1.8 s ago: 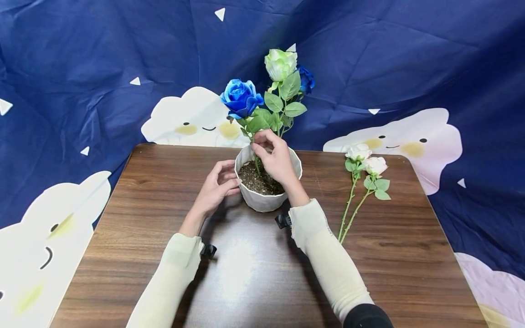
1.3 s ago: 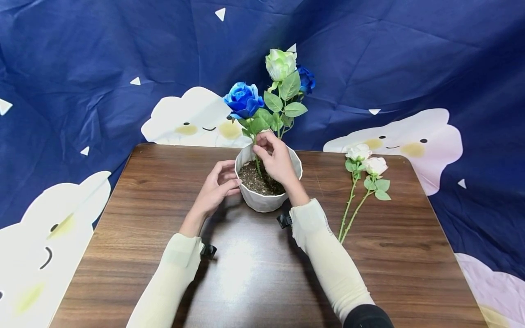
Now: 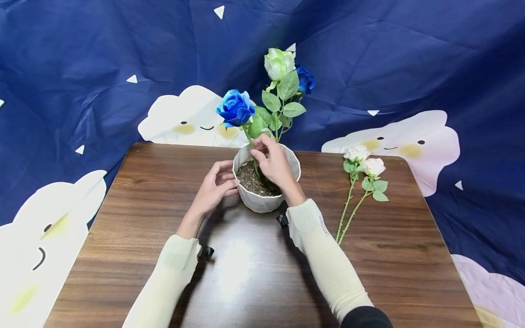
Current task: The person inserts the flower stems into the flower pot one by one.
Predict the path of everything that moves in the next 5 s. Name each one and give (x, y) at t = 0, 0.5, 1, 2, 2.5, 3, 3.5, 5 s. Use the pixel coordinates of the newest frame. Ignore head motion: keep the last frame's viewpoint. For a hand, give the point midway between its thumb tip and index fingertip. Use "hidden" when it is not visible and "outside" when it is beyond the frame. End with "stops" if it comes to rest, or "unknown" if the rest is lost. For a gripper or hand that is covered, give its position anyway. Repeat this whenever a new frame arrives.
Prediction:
light-tipped blue rose: (247, 130) (252, 127) (234, 124) stops
right hand: (259, 149) (261, 147) (268, 147) (332, 146) (360, 158) (364, 182) (361, 189) (354, 185)

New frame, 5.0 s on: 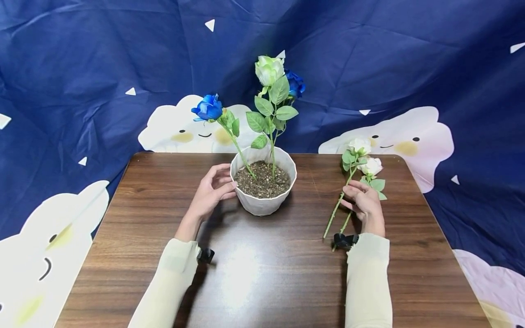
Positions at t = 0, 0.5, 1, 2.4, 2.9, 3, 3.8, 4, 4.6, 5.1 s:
white rose: (349, 179) (349, 167) (358, 154) (367, 111) (347, 103) (342, 104) (315, 115) (310, 116) (297, 117) (283, 118)
right hand: (351, 184) (350, 176) (355, 165) (352, 133) (332, 132) (328, 132) (310, 139) (306, 140) (294, 140) (285, 142)

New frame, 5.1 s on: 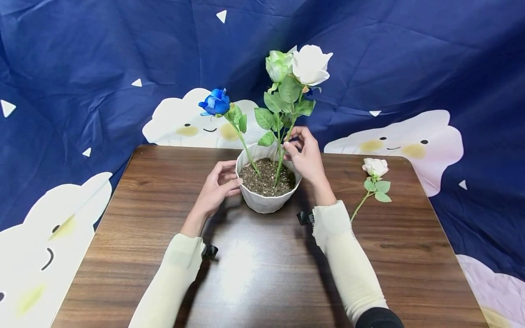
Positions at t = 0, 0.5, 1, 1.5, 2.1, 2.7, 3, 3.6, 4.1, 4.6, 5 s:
white rose: (294, 116) (284, 116) (284, 119) (275, 120) (279, 120) (284, 120) stops
right hand: (293, 140) (285, 142) (283, 145) (278, 146) (283, 148) (287, 144) (299, 144) (328, 148) (353, 154) (367, 169) (376, 184)

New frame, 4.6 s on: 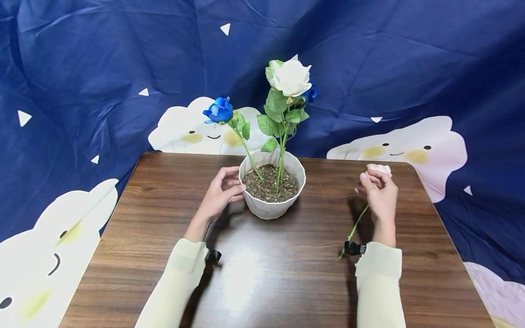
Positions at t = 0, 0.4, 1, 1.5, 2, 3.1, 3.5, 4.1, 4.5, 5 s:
pale pink rose: (367, 206) (367, 206) (367, 206) (371, 203) (373, 203) (375, 175) (373, 165) (370, 152) (368, 138) (358, 126)
right hand: (369, 174) (379, 189) (371, 206) (367, 212) (369, 212) (368, 183) (367, 173) (362, 161) (357, 151) (339, 144)

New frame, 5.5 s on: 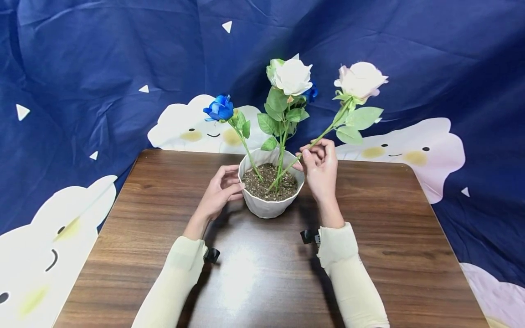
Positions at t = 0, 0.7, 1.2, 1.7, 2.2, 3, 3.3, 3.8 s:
pale pink rose: (331, 127) (309, 120) (293, 123) (287, 123) (277, 127) (269, 132) stops
right hand: (313, 147) (295, 145) (285, 146) (282, 144) (275, 147) (271, 151) stops

